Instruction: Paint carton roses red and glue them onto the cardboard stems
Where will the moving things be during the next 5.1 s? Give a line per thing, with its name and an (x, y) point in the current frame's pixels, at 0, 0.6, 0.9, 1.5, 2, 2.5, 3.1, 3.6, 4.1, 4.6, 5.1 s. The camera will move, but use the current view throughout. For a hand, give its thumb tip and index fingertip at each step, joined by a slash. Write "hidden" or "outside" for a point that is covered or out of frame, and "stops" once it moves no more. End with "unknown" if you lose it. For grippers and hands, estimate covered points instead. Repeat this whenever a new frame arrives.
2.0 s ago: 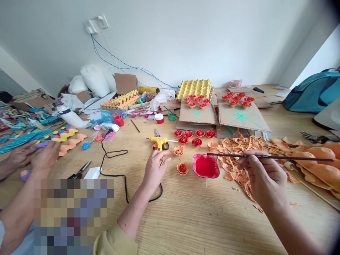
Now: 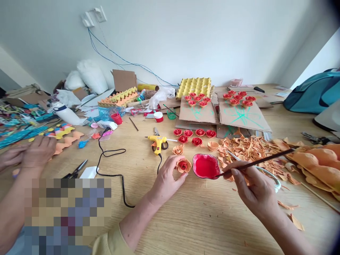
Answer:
long dark paintbrush: (253, 163) (259, 189) (261, 190) (261, 194) (263, 193) (262, 193) (262, 194) (263, 194) (264, 192) (265, 183) (271, 181)
orange carton rose with red center: (184, 166) (191, 173) (193, 175) (194, 177) (194, 177) (194, 177) (193, 175) (193, 174) (194, 175) (193, 174) (191, 172)
left hand: (183, 172)/(185, 159) (190, 181)/(194, 166) (190, 183)/(195, 166) (191, 185)/(198, 169) (191, 185)/(198, 169) (191, 185)/(198, 169) (191, 183)/(197, 168) (191, 183)/(196, 168) (191, 183)/(197, 169) (191, 182)/(197, 168) (188, 180)/(193, 166)
right hand: (232, 171)/(228, 172) (236, 186)/(225, 184) (233, 185)/(223, 183) (229, 188)/(218, 183) (229, 186)/(220, 184) (228, 187)/(219, 183) (235, 188)/(226, 185) (234, 188)/(225, 185) (234, 186)/(225, 184) (234, 180)/(228, 177) (237, 177)/(229, 174)

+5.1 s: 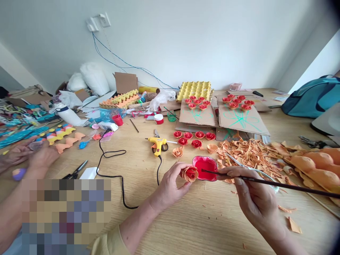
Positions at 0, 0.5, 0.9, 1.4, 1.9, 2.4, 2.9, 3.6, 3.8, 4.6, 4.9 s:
long dark paintbrush: (268, 183) (242, 170) (246, 167) (270, 177) (263, 185) (264, 189) (263, 189) (262, 194) (263, 201) (265, 207) (262, 206)
left hand: (188, 182)/(193, 168) (189, 181)/(192, 168) (189, 181)/(191, 167) (193, 183)/(195, 169) (194, 184)/(195, 170) (196, 183)/(194, 169) (197, 185)/(192, 169) (195, 184)/(191, 166) stops
right hand: (235, 179)/(228, 176) (224, 175)/(220, 175) (227, 174)/(223, 174) (243, 176)/(236, 173) (237, 181)/(228, 180) (235, 184)/(228, 183) (231, 184)/(224, 181) (232, 186)/(225, 183) (226, 190)/(218, 187) (232, 193)/(222, 191) (230, 192)/(219, 187)

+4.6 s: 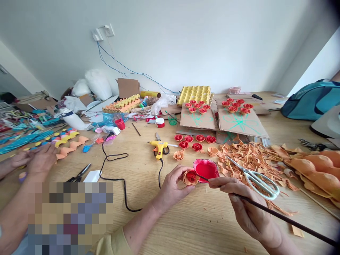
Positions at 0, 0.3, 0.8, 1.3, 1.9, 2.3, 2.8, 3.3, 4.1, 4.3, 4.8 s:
long dark paintbrush: (262, 208) (260, 207) (255, 188) (249, 178) (248, 176) (237, 197) (239, 200) (240, 203) (248, 198) (248, 196) (255, 195)
orange carton rose with red center: (191, 178) (190, 177) (184, 172) (183, 170) (185, 174) (189, 178) (190, 180) (189, 179) (188, 177) stops
left hand: (194, 187)/(195, 172) (194, 186)/(194, 171) (188, 180)/(187, 166) (189, 177)/(186, 165) (188, 182)/(188, 168) (193, 185)/(194, 171) (193, 188)/(193, 174) (194, 187)/(193, 174) (195, 185)/(192, 173) stops
right hand: (232, 195)/(221, 192) (229, 193)/(218, 189) (226, 184)/(218, 181) (225, 179)/(218, 175) (237, 178)/(228, 173) (224, 197)/(214, 190) (228, 199)/(217, 193) (228, 200)/(216, 194) (226, 193)/(217, 189) (230, 193)/(220, 188) (230, 191)/(221, 186)

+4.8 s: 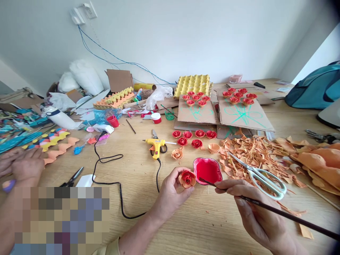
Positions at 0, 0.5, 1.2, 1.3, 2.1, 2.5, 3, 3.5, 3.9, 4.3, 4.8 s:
long dark paintbrush: (268, 207) (252, 178) (265, 192) (262, 200) (259, 208) (259, 209) (256, 213) (260, 206) (255, 216) (259, 212) (261, 208)
left hand: (194, 188)/(190, 174) (188, 182)/(187, 169) (190, 186)/(189, 172) (192, 187)/(190, 173) (193, 189)/(191, 175) (193, 190)/(192, 176) (193, 185)/(186, 173) (193, 189)/(191, 175) stops
right hand: (237, 199)/(227, 196) (229, 182)/(224, 182) (241, 188)/(233, 185) (237, 193)/(229, 191) (233, 197)/(223, 196) (233, 198)/(223, 198) (231, 203)/(220, 202) (227, 198)/(219, 193) (227, 202)/(217, 198) (229, 201)/(221, 198) (228, 199)/(220, 196)

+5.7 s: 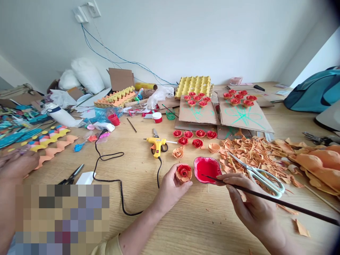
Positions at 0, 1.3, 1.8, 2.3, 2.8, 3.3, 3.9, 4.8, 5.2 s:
long dark paintbrush: (269, 198) (260, 208) (251, 212) (240, 214) (236, 216) (233, 219) (252, 214) (257, 184) (249, 182)
orange carton rose with red center: (184, 173) (189, 180) (188, 179) (188, 179) (188, 180) (188, 179) (186, 177) (185, 173) (185, 173)
left hand: (192, 183)/(188, 169) (194, 189)/(193, 174) (192, 188)/(192, 174) (192, 188)/(190, 174) (193, 189)/(189, 175) (194, 189)/(189, 174) (196, 186)/(188, 173) (191, 181)/(186, 168) (191, 182)/(187, 168)
right hand: (228, 188)/(223, 184) (222, 194)/(216, 191) (229, 200)/(220, 197) (224, 202)/(214, 198) (220, 206)/(211, 202) (221, 209)/(211, 206) (227, 201)/(219, 199) (226, 183)/(220, 180) (224, 183)/(219, 180)

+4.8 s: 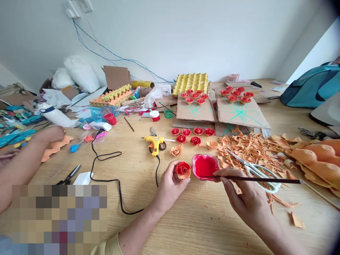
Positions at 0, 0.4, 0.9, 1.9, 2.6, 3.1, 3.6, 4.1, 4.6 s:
long dark paintbrush: (254, 179) (246, 177) (254, 175) (262, 188) (261, 192) (263, 189) (249, 190) (246, 186) (251, 178)
left hand: (190, 179)/(185, 165) (190, 179)/(185, 166) (190, 179)/(186, 166) (196, 181)/(190, 168) (197, 181)/(189, 168) (194, 182)/(188, 167) (191, 181)/(187, 167) (191, 182)/(187, 170) (191, 183)/(188, 172)
right hand: (224, 179)/(218, 176) (222, 179)/(217, 176) (227, 177)/(223, 176) (231, 184)/(228, 183) (230, 187)/(225, 186) (234, 185)/(229, 183) (220, 185)/(214, 180) (221, 184)/(215, 181) (225, 179)/(219, 177)

